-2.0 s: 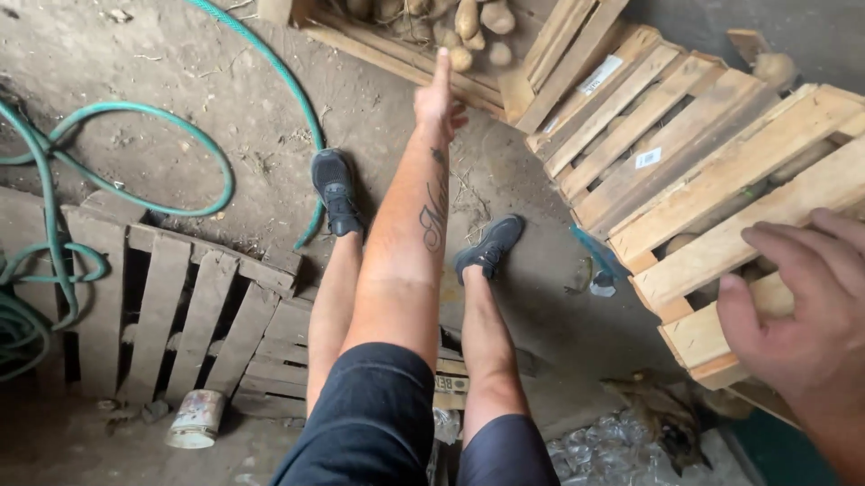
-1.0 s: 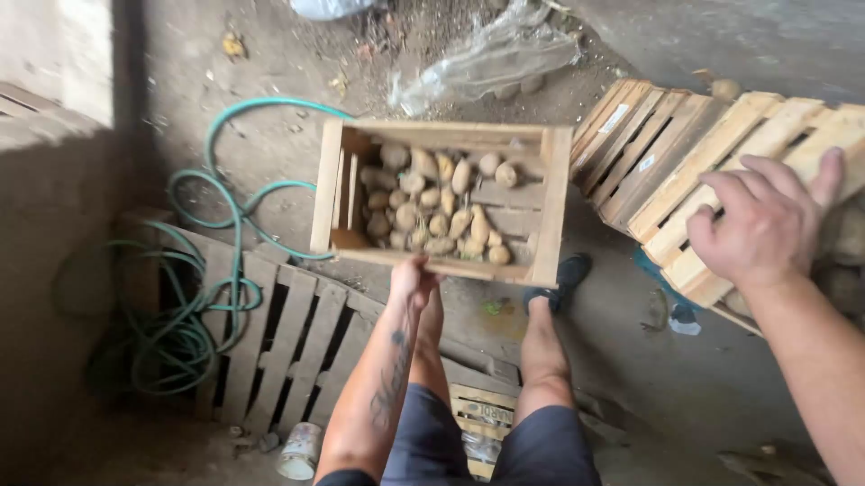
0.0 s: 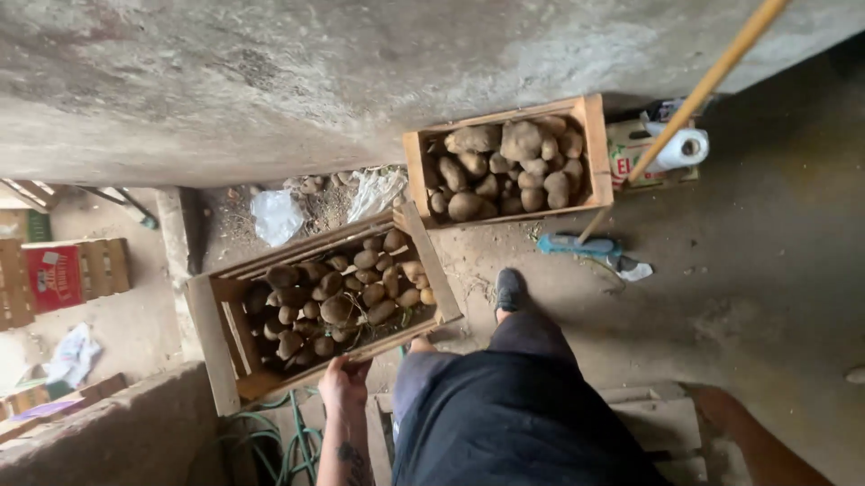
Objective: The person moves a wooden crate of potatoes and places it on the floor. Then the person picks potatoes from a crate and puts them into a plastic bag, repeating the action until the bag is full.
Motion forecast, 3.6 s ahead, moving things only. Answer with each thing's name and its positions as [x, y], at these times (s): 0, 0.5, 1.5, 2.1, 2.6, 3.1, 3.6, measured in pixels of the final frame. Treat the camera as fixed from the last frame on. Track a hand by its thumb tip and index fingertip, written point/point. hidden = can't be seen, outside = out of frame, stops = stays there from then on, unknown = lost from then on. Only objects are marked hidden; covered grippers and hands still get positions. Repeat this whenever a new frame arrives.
wooden crate of small potatoes: [324, 308] [317, 288] [424, 216] [508, 197] [495, 203] [506, 196] [506, 196]
roll of plastic bags: [679, 149] [679, 149] [679, 149] [679, 149] [679, 149] [689, 143] [713, 179]
left hand: [348, 353]/[347, 356] [332, 343]/[323, 354] [418, 279]/[417, 285] [491, 260]/[489, 261] [489, 254]/[485, 264] [484, 357]/[480, 359] [499, 422]/[481, 401]
right hand: [687, 400]/[689, 407] [630, 387]/[628, 380] [648, 395]/[637, 385] [722, 435]/[709, 431] [647, 385]/[650, 376] [674, 157]/[694, 126] [702, 203]/[724, 182]

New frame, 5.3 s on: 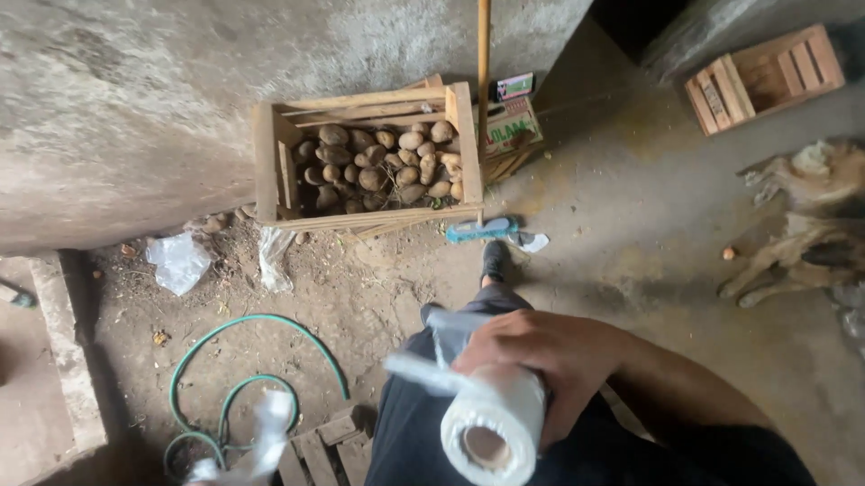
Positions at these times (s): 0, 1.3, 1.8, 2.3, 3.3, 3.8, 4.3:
roll of plastic bags: [492, 425] [491, 115] stops
clear plastic bag: hidden [459, 432] [474, 431] [442, 401] [360, 359] [379, 283] [339, 278]
right hand: [536, 451]/[463, 372] [503, 133]/[487, 101] [518, 148]/[515, 136] [530, 189]/[529, 194] [395, 330]/[399, 321] [357, 296]/[357, 298] [354, 285]/[344, 289]

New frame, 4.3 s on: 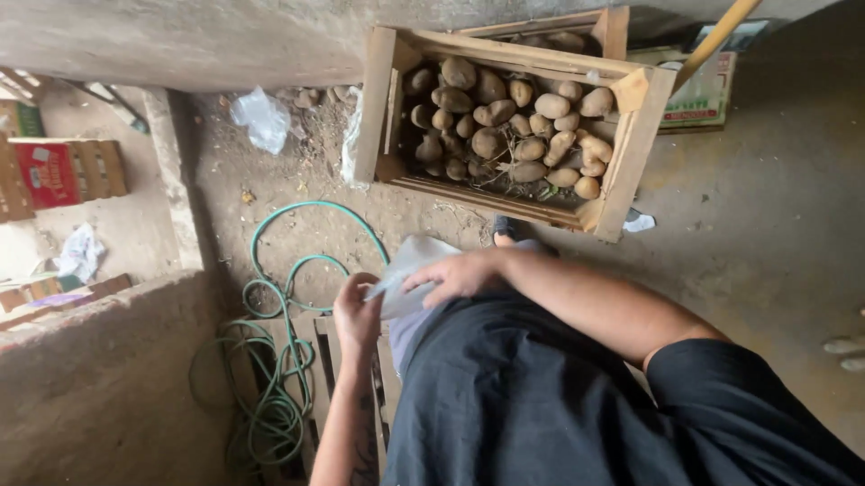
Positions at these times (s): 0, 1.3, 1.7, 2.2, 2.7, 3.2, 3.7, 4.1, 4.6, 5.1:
clear plastic bag: [412, 274] [279, 308] [248, 317] [204, 269] [313, 255] [371, 240] [393, 243] [393, 223] [365, 243] [364, 243]
tangle of potato sprouts: [500, 162] [247, 201] hidden hidden hidden hidden hidden hidden hidden hidden
small yellowish potato: hidden hidden hidden hidden [494, 133] [529, 108] [480, 108] [357, 206] hidden hidden
small tan potato: hidden hidden hidden hidden hidden hidden [439, 119] [439, 119] [437, 123] [361, 217]
left hand: [381, 298]/[378, 281] [266, 302]/[270, 298] [244, 316]/[245, 324] [170, 295]/[181, 298] [293, 243]/[292, 238] [339, 250]/[345, 253] [365, 237]/[374, 239] [350, 221]/[368, 207] [325, 250]/[345, 240] [327, 244]/[346, 233]
right hand: [426, 290]/[415, 283] [265, 185]/[266, 182] outside [252, 267]/[253, 261] [344, 242]/[332, 225] [533, 136]/[524, 125] [506, 140]/[506, 103] [386, 246]/[378, 212] [435, 128]/[427, 128] [376, 220]/[368, 210]

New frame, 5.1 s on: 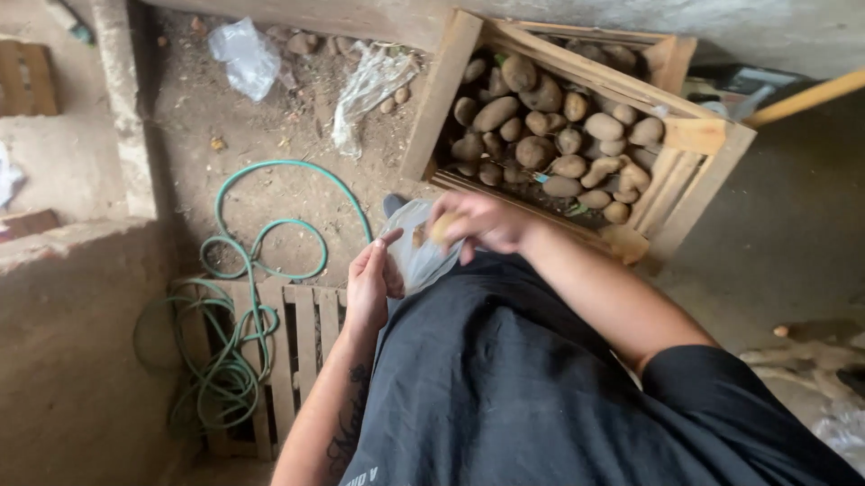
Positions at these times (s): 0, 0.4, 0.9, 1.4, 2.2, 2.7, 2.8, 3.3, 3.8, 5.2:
clear plastic bag: [419, 246] [408, 242] [415, 246] [426, 232] [438, 239] [436, 251] [436, 253] [427, 268] [418, 253] [407, 262]
small oblong potato: [624, 196] [624, 196] [624, 196] [624, 196] [457, 239] hidden hidden hidden hidden hidden
lumpy tan potato: [634, 177] [634, 177] [634, 177] [634, 177] [634, 177] [638, 181] [640, 179] [643, 175] [401, 251] hidden
left hand: [380, 241]/[398, 231] [360, 234]/[381, 226] [368, 240]/[389, 230] [369, 223]/[390, 211] [397, 214]/[417, 204] [394, 229]/[413, 224] [398, 233]/[416, 227] [389, 257]/[401, 262] [366, 240]/[388, 224] [346, 245]/[367, 234]
right hand: [445, 228]/[431, 213] [474, 167]/[471, 157] [507, 145]/[509, 123] [495, 197]/[489, 188] [432, 242]/[432, 227] [594, 187]/[593, 176] [591, 186]/[591, 179] [592, 180]/[601, 173] [391, 234]/[397, 236] [598, 186]/[600, 173]

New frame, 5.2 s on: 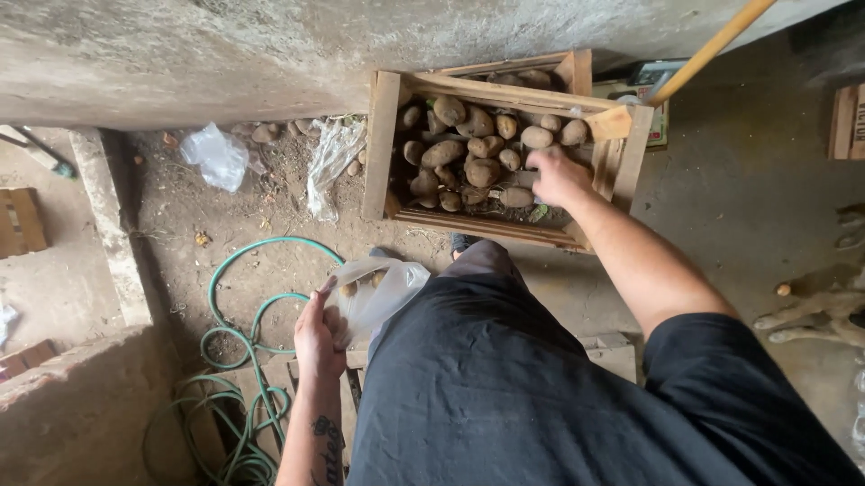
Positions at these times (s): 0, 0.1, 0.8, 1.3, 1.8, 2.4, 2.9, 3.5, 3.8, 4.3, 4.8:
clear plastic bag: [376, 294] [376, 290] [383, 284] [374, 277] [358, 291] [300, 298] [374, 285] [415, 268] [411, 270] [378, 278] [351, 301]
smooth pale potato: [537, 136] [537, 136] [541, 125] [536, 130] [373, 293] hidden hidden hidden hidden hidden hidden
curved knobby potato: [553, 164] [553, 164] [553, 164] [553, 164] [553, 164] [553, 164] [585, 164] [546, 125] [536, 131] [358, 269] [322, 294]
left hand: [314, 292]/[332, 277] [316, 291]/[334, 277] [323, 286]/[342, 274] [316, 280]/[337, 271] [324, 279]/[350, 273] [279, 308]/[309, 303] [327, 281]/[350, 266] [361, 282]/[379, 266] [361, 281]/[378, 264] [319, 292]/[339, 270] [297, 315]/[316, 293]
right hand: [535, 184]/[534, 173] [535, 155]/[546, 133] [534, 143]/[527, 126] [529, 147]/[533, 119] [352, 281]/[357, 265] [313, 315]/[323, 298] [551, 164]/[568, 155] [541, 124]/[557, 127] [542, 125]/[555, 127] [382, 291]/[379, 287] [476, 183]/[458, 162]

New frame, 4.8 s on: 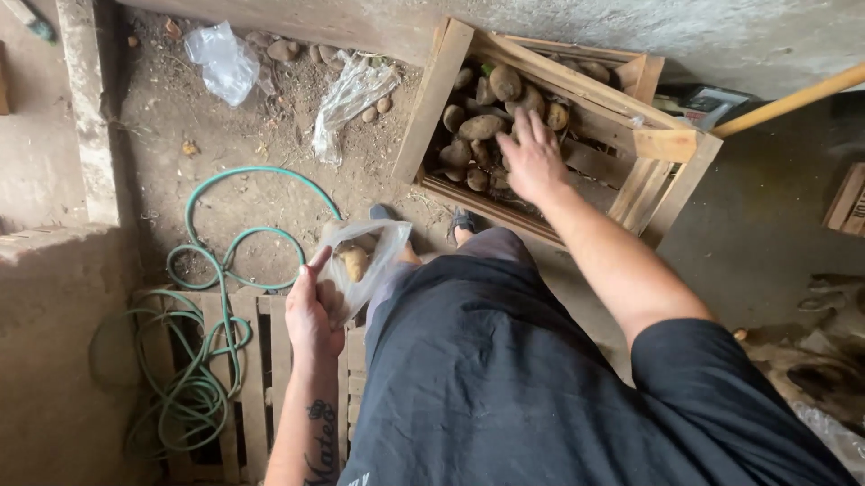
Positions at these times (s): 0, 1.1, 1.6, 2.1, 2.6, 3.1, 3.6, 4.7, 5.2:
clear plastic bag: [361, 263] [380, 245] [369, 254] [354, 266] [379, 258] [391, 236] [377, 252] [381, 256] [374, 236]
large round brown potato: [514, 151] [387, 250] [396, 239] [384, 246] [402, 242] [399, 237] [396, 232] [401, 237] hidden
pair of brown potatoes: [551, 172] [551, 172] [551, 172] [551, 172] [548, 160] [395, 241] [366, 241] hidden hidden
large oblong brown potato: [481, 127] [481, 127] [481, 127] [481, 127] [481, 127] [481, 127] [481, 127] [504, 114] [368, 251]
left hand: [303, 266]/[326, 246] [332, 250]/[354, 227] [296, 261]/[322, 238] [291, 273]/[314, 251] [322, 258]/[344, 240] [348, 241]/[365, 219] [321, 256]/[340, 234] [326, 257]/[348, 240] [309, 251]/[336, 235]
right hand: [512, 172]/[500, 145] [391, 276]/[372, 230] [515, 170]/[513, 162] [559, 196]/[559, 184] [551, 180]/[551, 168] [448, 265]/[407, 246] [507, 149]/[493, 128] [501, 137]/[504, 102] [383, 251]/[394, 249]

